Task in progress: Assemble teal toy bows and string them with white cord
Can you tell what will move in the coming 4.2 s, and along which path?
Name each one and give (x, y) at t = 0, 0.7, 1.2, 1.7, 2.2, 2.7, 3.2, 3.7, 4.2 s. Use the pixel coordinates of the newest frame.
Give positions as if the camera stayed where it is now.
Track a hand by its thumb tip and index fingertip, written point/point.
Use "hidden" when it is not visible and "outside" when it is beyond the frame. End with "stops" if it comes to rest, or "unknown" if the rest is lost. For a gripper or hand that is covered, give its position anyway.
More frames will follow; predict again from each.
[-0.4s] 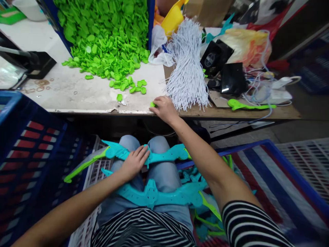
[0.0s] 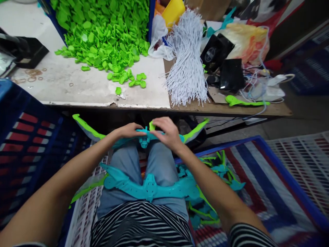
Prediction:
teal toy bow with green tips: (144, 137) (148, 137) (147, 137) (149, 140) (150, 147) stops
small green plastic cap: (152, 126) (147, 139) (147, 141) hidden hidden hidden hidden hidden hidden
small green plastic cap: (118, 91) (118, 91) (118, 91) (118, 91) (128, 92) (137, 93) (149, 148) (148, 151) (149, 148)
left hand: (147, 134)/(142, 135) (149, 137)/(144, 135) (148, 139)/(144, 136) (147, 144)/(147, 135) (147, 154)/(147, 142) (149, 142)/(149, 138) (152, 136)/(147, 143) (152, 146)/(150, 142) (152, 143)/(150, 137)
right hand: (149, 129)/(149, 124) (144, 140)/(147, 129) (144, 143)/(146, 129) (147, 133)/(147, 128) (114, 92)/(114, 93) (137, 97)/(137, 97) (149, 152)/(146, 150) (147, 151)/(147, 142) (148, 105)/(146, 104)

